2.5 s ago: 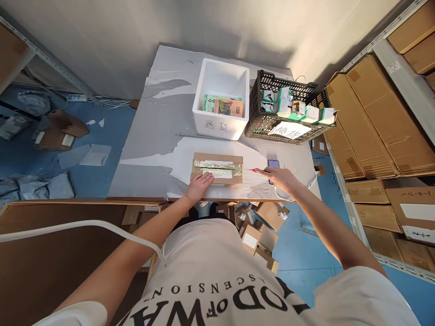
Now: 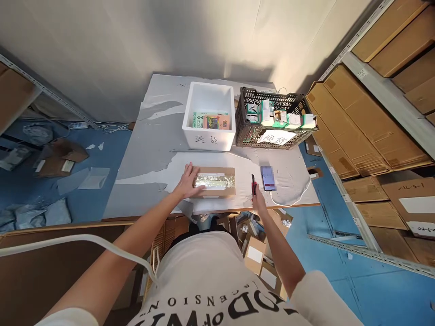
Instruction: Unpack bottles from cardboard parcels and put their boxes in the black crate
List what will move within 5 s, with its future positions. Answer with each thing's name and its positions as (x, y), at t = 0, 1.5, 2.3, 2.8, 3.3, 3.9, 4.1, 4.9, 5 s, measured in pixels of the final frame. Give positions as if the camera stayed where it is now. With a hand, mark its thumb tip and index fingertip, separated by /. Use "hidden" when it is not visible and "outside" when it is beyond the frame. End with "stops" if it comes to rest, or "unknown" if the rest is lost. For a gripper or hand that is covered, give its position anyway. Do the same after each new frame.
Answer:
red and black utility knife: (254, 187) (242, 189) (242, 189) (242, 189) (242, 188) (242, 186) (240, 184) (238, 197) (238, 197)
left hand: (204, 187)/(198, 167) (192, 192)/(190, 193) (202, 154)/(201, 149) (193, 161)/(193, 161) (185, 190)/(181, 190) (209, 201)/(205, 172) (210, 200)/(205, 172) stops
right hand: (253, 196)/(259, 184) (227, 158)/(222, 157) (223, 206)/(224, 200) (232, 188)/(230, 186) (229, 173)/(226, 169) (243, 196)/(245, 186) (244, 193)/(246, 183) (246, 207)/(243, 197) (247, 209)/(244, 200)

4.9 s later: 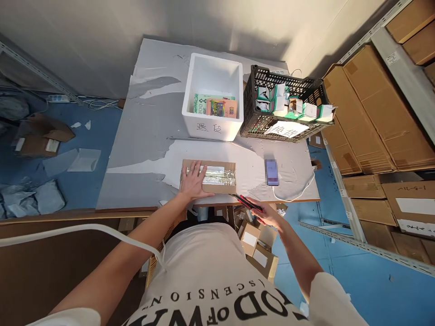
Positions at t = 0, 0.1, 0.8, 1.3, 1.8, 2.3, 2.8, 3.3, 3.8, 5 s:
red and black utility knife: (249, 204) (249, 203) (246, 182) (234, 203) stops
left hand: (213, 194)/(207, 165) (213, 194)/(207, 165) (204, 196)/(209, 188) (203, 193)/(208, 188) (200, 195)/(200, 179) (185, 191)/(191, 167) unknown
right hand: (251, 207)/(247, 195) (253, 209)/(248, 197) (247, 186)/(251, 178) (219, 171)/(216, 164) (223, 158)/(219, 151) (220, 199)/(219, 196) (218, 186)/(213, 186) (217, 179)/(218, 180) (221, 188)/(233, 169) (218, 169)/(211, 166)

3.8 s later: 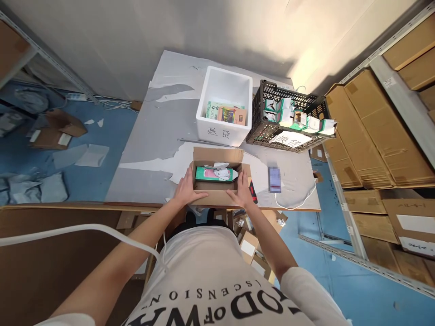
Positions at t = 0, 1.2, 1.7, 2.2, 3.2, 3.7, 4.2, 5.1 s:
taped brown cardboard parcel: (217, 177) (217, 179) (216, 178) (216, 178) (215, 173) (210, 149) stops
crumpled white paper slip: (222, 170) (220, 168) (196, 161) (180, 166) (153, 175) stops
green and white bottle box: (215, 174) (215, 174) (215, 174) (212, 173) (208, 171) (231, 149) (218, 185) (217, 184)
left hand: (207, 194)/(191, 167) (210, 188)/(197, 163) (190, 164)/(187, 164) unknown
right hand: (227, 190)/(240, 173) (225, 172)/(219, 169) (215, 172)/(214, 163) (228, 177)/(226, 172) (211, 178)/(204, 165) (237, 162)/(236, 137) (221, 195)/(213, 183) (226, 186)/(219, 183)

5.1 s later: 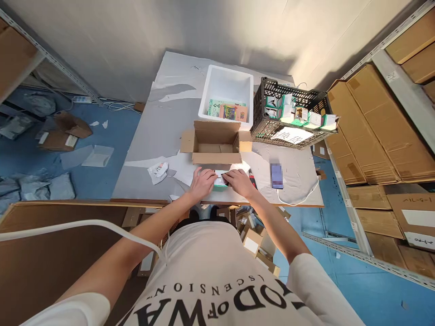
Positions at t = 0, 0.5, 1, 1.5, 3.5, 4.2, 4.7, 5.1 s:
cream bottle with strap: hidden (220, 179) (218, 178) (229, 169) (235, 164) (232, 165) (229, 169) (239, 169)
left hand: (212, 181)/(219, 181) (222, 188)/(217, 178) (222, 185)/(219, 171) (228, 188)/(220, 166) (218, 185)/(229, 176) (228, 195)/(217, 178) (211, 182)/(228, 183) (223, 199)/(208, 168)
right hand: (229, 181)/(222, 178) (223, 183)/(224, 177) (222, 182)/(221, 173) (241, 165)/(237, 154) (250, 143)/(245, 128) (244, 148)/(244, 134) (243, 147)/(242, 140) (255, 163)/(260, 150)

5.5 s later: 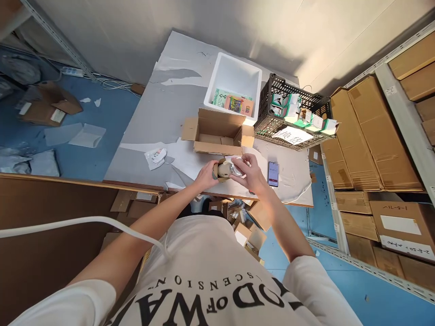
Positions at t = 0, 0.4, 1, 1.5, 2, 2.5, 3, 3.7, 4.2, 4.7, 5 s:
taped brown cardboard parcel: (219, 132) (219, 132) (219, 132) (219, 132) (219, 132) (219, 132) (219, 132) (219, 132) (219, 132) (218, 134) (216, 154)
green and white bottle box: (219, 171) (219, 170) (221, 169) (224, 171) (220, 169) (226, 162) (288, 80) (324, 111) (331, 115) stops
left hand: (223, 179)/(220, 164) (221, 180)/(219, 164) (222, 179)/(217, 159) (221, 179)/(223, 172) (223, 178)/(220, 162) (204, 173)/(201, 158) (194, 163)/(191, 159) (195, 178)/(191, 179) (197, 169)/(193, 169) (201, 153)/(199, 148) (195, 163)/(190, 153)
right hand: (232, 175)/(231, 161) (222, 180)/(221, 166) (224, 182)/(225, 164) (224, 181)/(226, 170) (223, 177)/(218, 168) (229, 169)/(220, 156) (296, 85)/(315, 61) (322, 109)/(332, 103) (323, 109)/(334, 105) (232, 153)/(233, 145) (237, 169)/(238, 163)

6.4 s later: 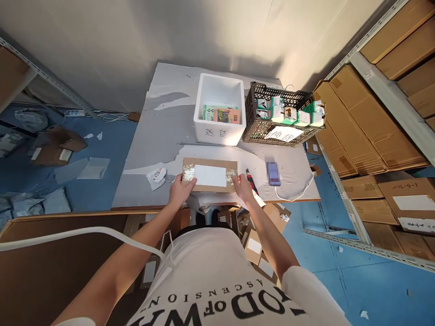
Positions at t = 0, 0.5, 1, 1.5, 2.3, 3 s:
taped brown cardboard parcel: (210, 175) (211, 171) (210, 162) (205, 162) (207, 162) (209, 162)
red and black utility knife: (251, 182) (251, 182) (250, 179) (201, 160) (222, 162) (257, 160)
left hand: (195, 179)/(187, 175) (197, 174)/(191, 173) (203, 170)/(202, 169) (203, 176)/(202, 168) stops
right hand: (234, 175)/(237, 181) (231, 171)/(233, 175) (248, 187)/(254, 179) (208, 160)/(193, 158) (227, 165)/(215, 160) (260, 169)/(252, 157)

